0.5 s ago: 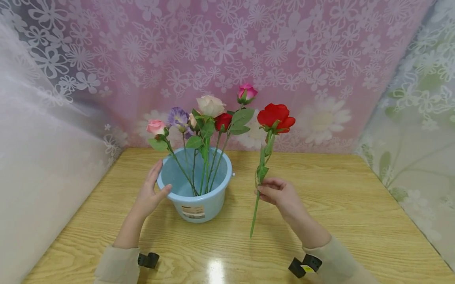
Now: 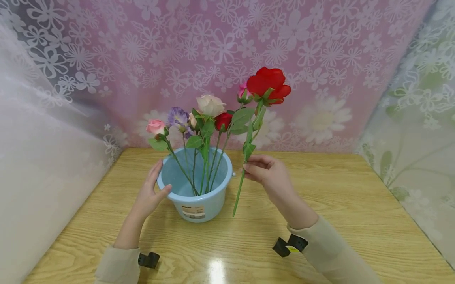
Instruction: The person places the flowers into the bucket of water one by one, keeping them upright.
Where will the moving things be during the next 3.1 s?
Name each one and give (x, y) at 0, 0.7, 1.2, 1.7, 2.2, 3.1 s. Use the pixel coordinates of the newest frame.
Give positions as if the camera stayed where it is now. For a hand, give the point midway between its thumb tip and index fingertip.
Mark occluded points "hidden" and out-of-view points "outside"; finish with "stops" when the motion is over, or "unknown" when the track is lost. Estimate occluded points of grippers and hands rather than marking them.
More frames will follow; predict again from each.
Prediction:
large red rose with green stem: (257, 122) (226, 101) (205, 125) (193, 136) (190, 140) (182, 153)
right hand: (250, 163) (218, 141) (207, 160) (204, 171) stops

